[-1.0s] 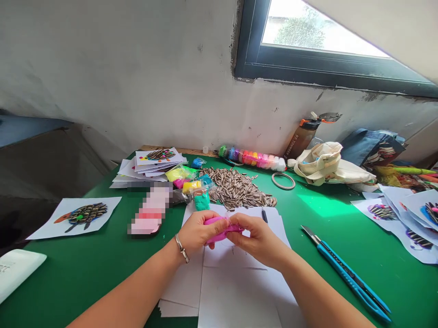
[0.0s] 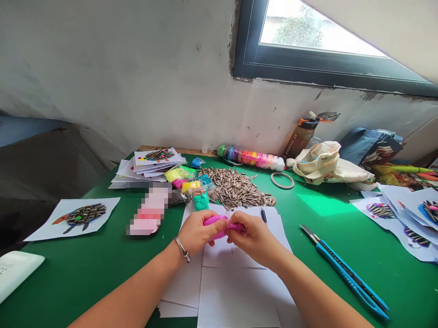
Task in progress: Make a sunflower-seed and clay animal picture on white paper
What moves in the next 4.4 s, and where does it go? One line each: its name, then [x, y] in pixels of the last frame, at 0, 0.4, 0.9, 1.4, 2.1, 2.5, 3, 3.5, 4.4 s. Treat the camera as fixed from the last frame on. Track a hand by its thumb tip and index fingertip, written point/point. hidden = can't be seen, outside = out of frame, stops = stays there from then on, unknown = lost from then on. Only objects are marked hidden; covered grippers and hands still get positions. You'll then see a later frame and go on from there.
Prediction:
left hand: [231, 219]/[224, 226] [230, 221]/[224, 225] [229, 219]/[223, 224] [230, 220]/[225, 224] [229, 219]/[223, 224] [230, 218]/[223, 224] [228, 215]/[223, 220] [223, 210]/[220, 218] [221, 209]/[219, 217]
right hand: [231, 232]/[232, 235] [228, 229]/[224, 232] [226, 229]/[222, 228] [231, 230]/[231, 236] [232, 232]/[230, 238] [231, 237]/[228, 241] [227, 230]/[235, 231] [234, 217]/[235, 210] [234, 217]/[232, 220]

